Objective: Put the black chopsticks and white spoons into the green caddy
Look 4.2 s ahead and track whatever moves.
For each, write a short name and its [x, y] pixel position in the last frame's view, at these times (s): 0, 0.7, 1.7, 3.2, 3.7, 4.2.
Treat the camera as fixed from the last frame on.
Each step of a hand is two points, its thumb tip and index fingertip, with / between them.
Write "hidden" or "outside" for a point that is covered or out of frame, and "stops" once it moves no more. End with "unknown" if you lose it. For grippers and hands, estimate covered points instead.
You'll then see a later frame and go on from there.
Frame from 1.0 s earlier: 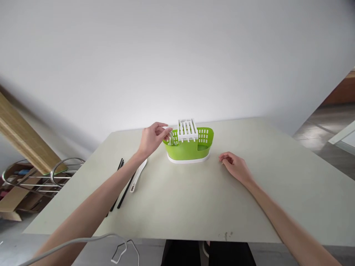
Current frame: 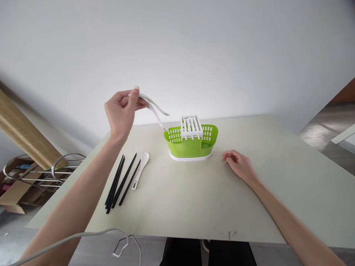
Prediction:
green caddy with white rack: [191, 142] [191, 142] [191, 142] [157, 132] [142, 134] [139, 132]
bunch of white spoons: [153, 107] [139, 139] [147, 170] stops
left hand: [139, 87]/[140, 94] [132, 124]/[131, 128] [164, 156]/[154, 161] [158, 122]/[156, 112] [139, 123]/[139, 115] [189, 152]/[190, 153]

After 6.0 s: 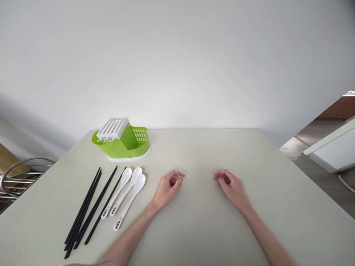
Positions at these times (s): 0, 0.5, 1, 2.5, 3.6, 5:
bunch of black chopsticks: [86, 209] [86, 209] [86, 209] [85, 213] [90, 185] [179, 180]
left hand: [183, 176]/[185, 178] [183, 177]/[185, 179] [184, 177]/[185, 179] [108, 187]/[98, 172] [83, 202]/[81, 210] [174, 195]/[172, 192]

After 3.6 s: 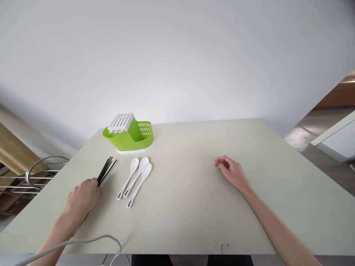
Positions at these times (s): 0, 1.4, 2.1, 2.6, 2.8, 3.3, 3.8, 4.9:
bunch of white spoons: [136, 180] [136, 180] [136, 180] [138, 175] [139, 175] [141, 176] [162, 168] [196, 184]
bunch of black chopsticks: [103, 174] [181, 167] [175, 187] stops
left hand: [99, 187]/[97, 193] [177, 179]/[175, 177] [146, 179]/[131, 162] [140, 183]/[130, 176] [139, 182]/[132, 179] [140, 182]/[136, 189] [161, 171]/[160, 176] [192, 176]/[187, 169]

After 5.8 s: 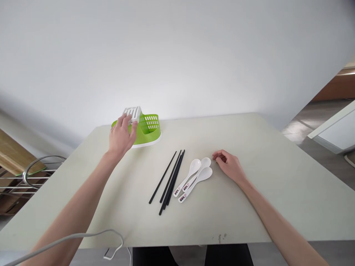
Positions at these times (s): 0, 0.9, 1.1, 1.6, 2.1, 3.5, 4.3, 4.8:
green caddy with white rack: [139, 129] [188, 131] stops
left hand: [136, 123]/[133, 116] [195, 125]/[195, 118] [182, 123]/[184, 115] [152, 146]/[151, 155] [153, 148]/[151, 157] [160, 156]/[158, 162] [172, 168]/[164, 168] [170, 170]/[165, 168]

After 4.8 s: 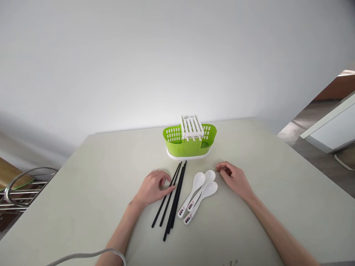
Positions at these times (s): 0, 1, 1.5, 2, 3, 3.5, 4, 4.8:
pair of black chopsticks: [168, 194] [169, 179] [163, 176] [159, 178] [157, 177] [144, 166] [147, 180] [169, 191]
left hand: [174, 186]/[169, 184] [172, 180]/[169, 175] [166, 175]/[161, 177] [165, 175]/[162, 175] [163, 175]/[162, 175] [146, 164]/[148, 167] [138, 163]/[137, 175] [166, 174]/[172, 186]
right hand: [222, 170]/[217, 170] [222, 171]/[217, 170] [222, 171]/[217, 169] [222, 171]/[217, 170] [222, 172]/[217, 170] [222, 171]/[217, 169] [226, 171]/[222, 169] [183, 219]/[174, 222]

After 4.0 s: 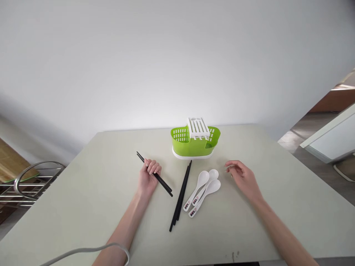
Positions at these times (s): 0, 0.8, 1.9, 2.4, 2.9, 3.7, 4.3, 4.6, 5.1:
pair of black chopsticks: [155, 174] [177, 182] [197, 192] [171, 156] [167, 122] [174, 125] stops
left hand: [148, 157]/[147, 168] [175, 167]/[179, 178] [187, 176]/[194, 186] [157, 149]/[162, 154] [165, 111]/[166, 123] [176, 119]/[174, 127] [173, 139]/[171, 145] [184, 163]/[180, 166] [187, 176]/[183, 172]
right hand: [229, 168]/[225, 167] [191, 206]/[181, 212] [223, 216]/[220, 231] [261, 203]/[253, 201] [259, 203]/[251, 204] [256, 205]/[249, 205] stops

